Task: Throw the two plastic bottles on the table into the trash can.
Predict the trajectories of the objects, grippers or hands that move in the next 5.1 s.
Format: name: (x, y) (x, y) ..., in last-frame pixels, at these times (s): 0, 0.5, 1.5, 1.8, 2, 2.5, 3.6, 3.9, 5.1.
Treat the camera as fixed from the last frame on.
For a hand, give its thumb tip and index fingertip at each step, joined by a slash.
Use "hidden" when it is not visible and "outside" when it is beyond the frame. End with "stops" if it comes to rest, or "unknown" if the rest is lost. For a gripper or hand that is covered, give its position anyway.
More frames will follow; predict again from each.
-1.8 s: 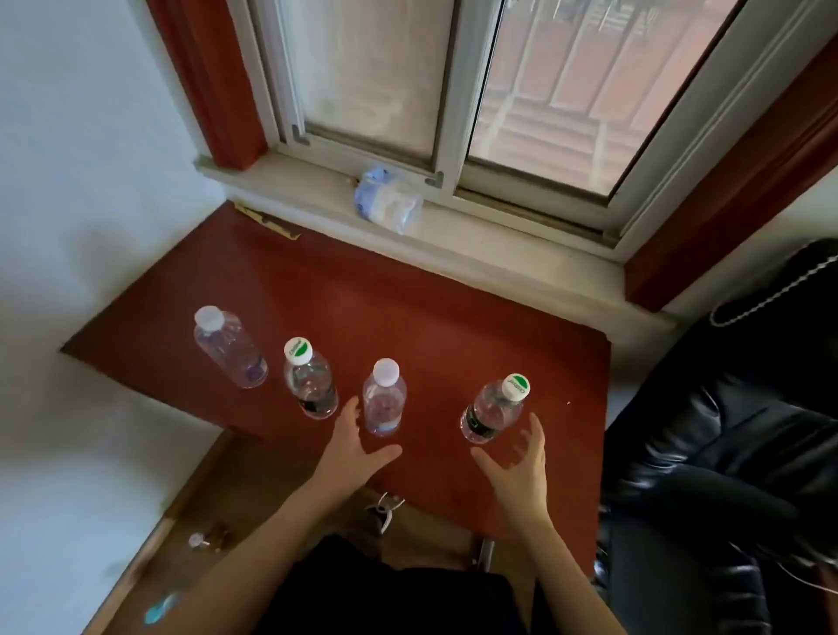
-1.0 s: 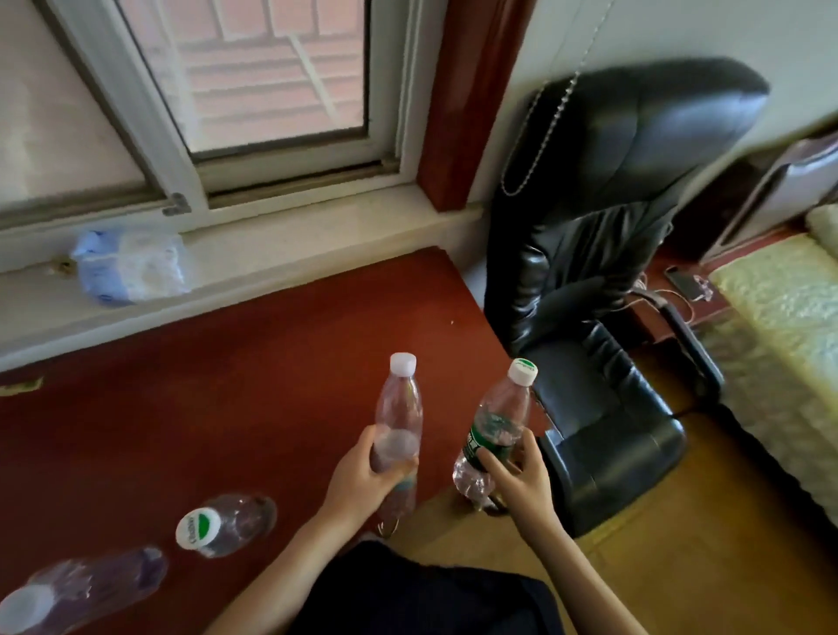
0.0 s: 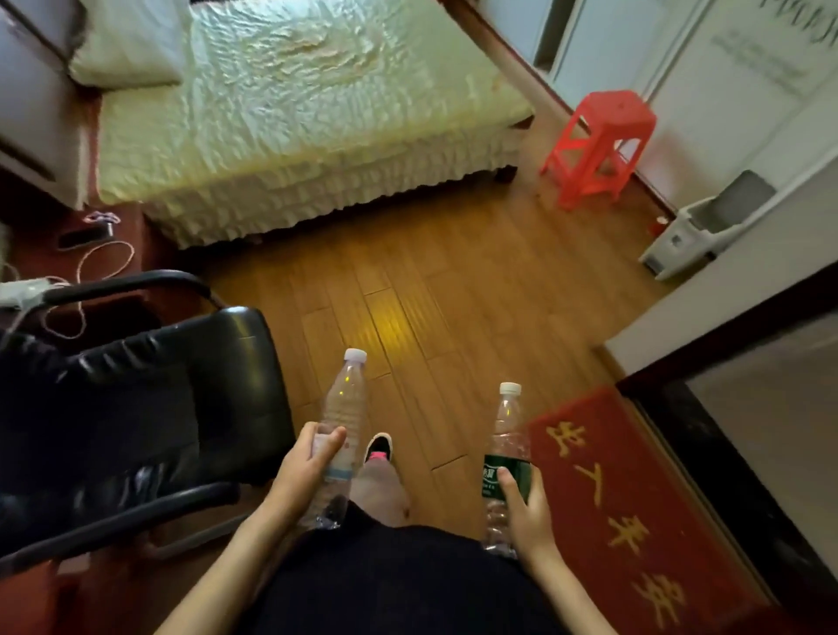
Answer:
clear plastic bottle with white and blue label: (337, 441) (397, 231) (568, 76) (614, 52) (669, 33) (752, 51) (729, 196) (726, 215) (723, 210)
clear plastic bottle with green label: (507, 470) (536, 264) (673, 109) (702, 98) (741, 89) (809, 117) (748, 222) (736, 233) (730, 216)
left hand: (342, 430)/(338, 441) (404, 221)/(396, 239) (577, 69)/(565, 86) (623, 44)/(609, 64) (677, 24)/(663, 42) (760, 47)/(745, 61) (724, 199)/(721, 200) (717, 217)/(720, 217) (698, 206)/(703, 201)
right hand: (498, 470)/(503, 463) (529, 267)/(535, 268) (666, 113)/(670, 118) (697, 100)/(699, 109) (734, 93)/(736, 100) (803, 117)/(800, 133) (748, 219)/(742, 234) (734, 234)/(731, 239) (727, 216)/(726, 223)

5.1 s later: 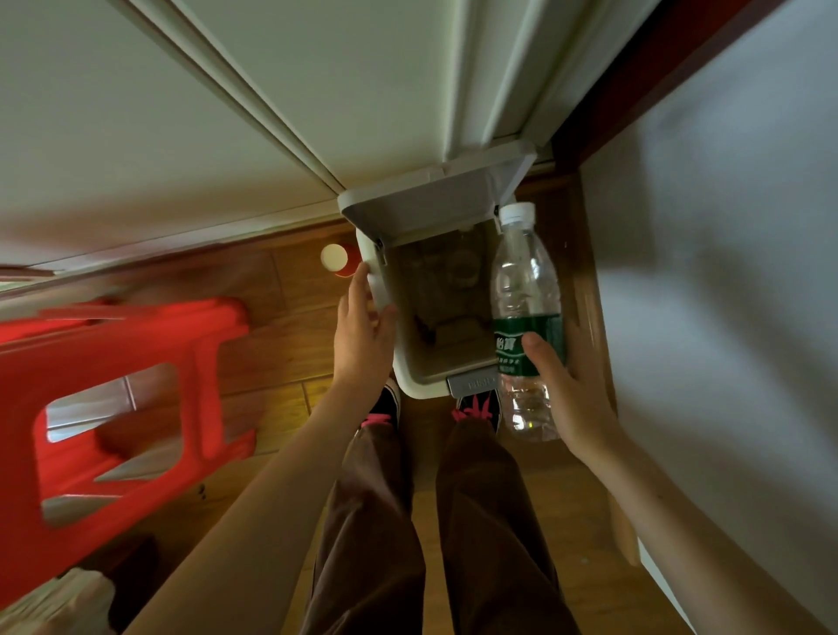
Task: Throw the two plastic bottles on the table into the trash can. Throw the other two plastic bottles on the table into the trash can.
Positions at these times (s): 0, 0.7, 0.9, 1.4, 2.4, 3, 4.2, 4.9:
clear plastic bottle with green label: (528, 327) (452, 308) (442, 292) (423, 297) hidden hidden hidden hidden
left hand: (388, 304)/(365, 261) (387, 313)/(360, 265) (388, 313)/(361, 267) (380, 313)/(365, 278) unknown
right hand: (526, 340)/(522, 309) (442, 315)/(460, 300) (427, 291)/(444, 283) (442, 290)/(450, 272) unknown

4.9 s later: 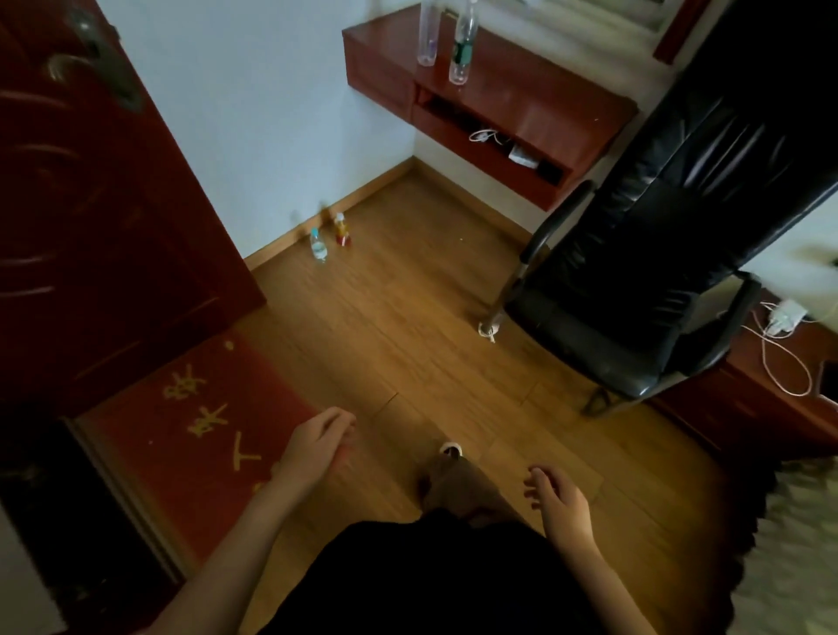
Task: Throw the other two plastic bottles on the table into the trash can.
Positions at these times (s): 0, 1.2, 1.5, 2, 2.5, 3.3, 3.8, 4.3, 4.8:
clear plastic bottle with green label: (462, 46) (462, 46) (462, 46) (462, 46) (465, 37) (465, 64) (471, 95) (428, 208) (418, 311)
clear ribbed plastic bottle with white cap: (428, 33) (428, 33) (428, 33) (428, 33) (428, 33) (418, 28) (455, 54) (474, 141) (514, 232)
left hand: (346, 413)/(360, 421) (367, 99)/(374, 104) (384, 87)/(391, 86) (403, 45)/(403, 48) (428, 42)/(424, 31) (418, 22)/(418, 39) (458, 48)/(453, 67) (480, 134)/(474, 153) (518, 229)/(511, 237)
right hand: (533, 471)/(523, 473) (470, 131)/(464, 135) (475, 112)/(468, 113) (459, 49)/(477, 44) (450, 37)/(465, 38) (463, 53)/(466, 68) (471, 87)/(474, 101) (433, 202)/(427, 212) (425, 308)/(421, 317)

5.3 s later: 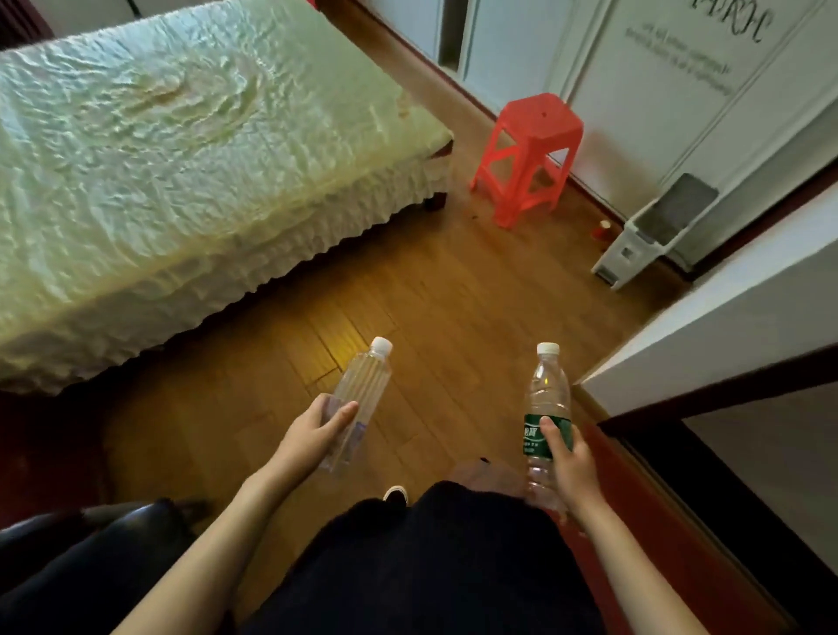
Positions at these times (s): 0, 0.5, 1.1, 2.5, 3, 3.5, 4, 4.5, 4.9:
clear plastic bottle with green label: (546, 427) (589, 281) (622, 157) (728, 185) (687, 237) stops
clear ribbed plastic bottle with white cap: (355, 405) (455, 241) (509, 116) (699, 135) (661, 215) (657, 228) (661, 234) (656, 239) (652, 241)
left hand: (357, 404)/(352, 404) (455, 238)/(445, 251) (511, 115)/(500, 130) (697, 139)/(683, 148) (658, 219)/(650, 222) (662, 229)/(645, 237) (662, 237)/(647, 239) (657, 244)/(641, 245) (661, 239)/(644, 247)
right hand: (539, 423)/(538, 426) (583, 276)/(579, 288) (620, 153)/(620, 162) (733, 180)/(722, 195) (691, 233)/(682, 244) (687, 236)/(682, 239) (686, 238)/(675, 246) stops

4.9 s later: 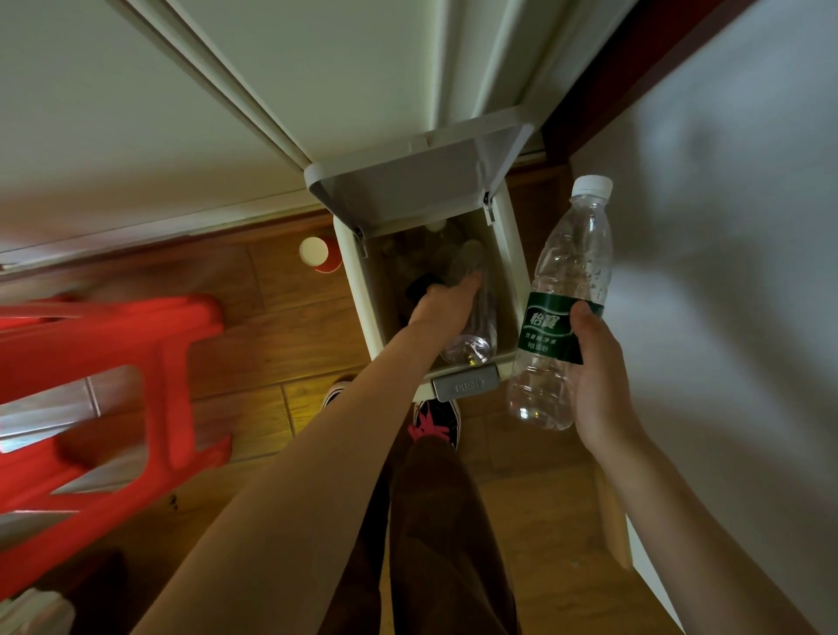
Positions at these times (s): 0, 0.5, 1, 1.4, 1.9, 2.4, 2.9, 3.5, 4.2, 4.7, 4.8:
clear plastic bottle with green label: (562, 310) (562, 310) (563, 312) (561, 310) (553, 312) (463, 336) (414, 306) (409, 304) (408, 293) stops
clear ribbed plastic bottle with white cap: (467, 304) (465, 302) (464, 308) (479, 323) hidden hidden hidden hidden hidden hidden hidden
left hand: (472, 268)/(455, 292) (474, 305)/(439, 293) (470, 292)/(448, 284) (480, 317)/(474, 285) (397, 294)/(397, 266) (369, 306)/(343, 260) (370, 303)/(336, 259) (368, 299)/(371, 310) (370, 299)/(371, 309) (366, 302)/(372, 314) (361, 307)/(364, 311)
right hand: (573, 309)/(548, 297) (574, 308)/(548, 298) (573, 308)/(551, 298) (576, 310)/(554, 293) (557, 312)/(541, 295) (445, 347)/(481, 306) (400, 320)/(427, 288) (395, 306)/(406, 281) (392, 316)/(392, 277) (397, 314)/(403, 275) (413, 304)/(420, 272)

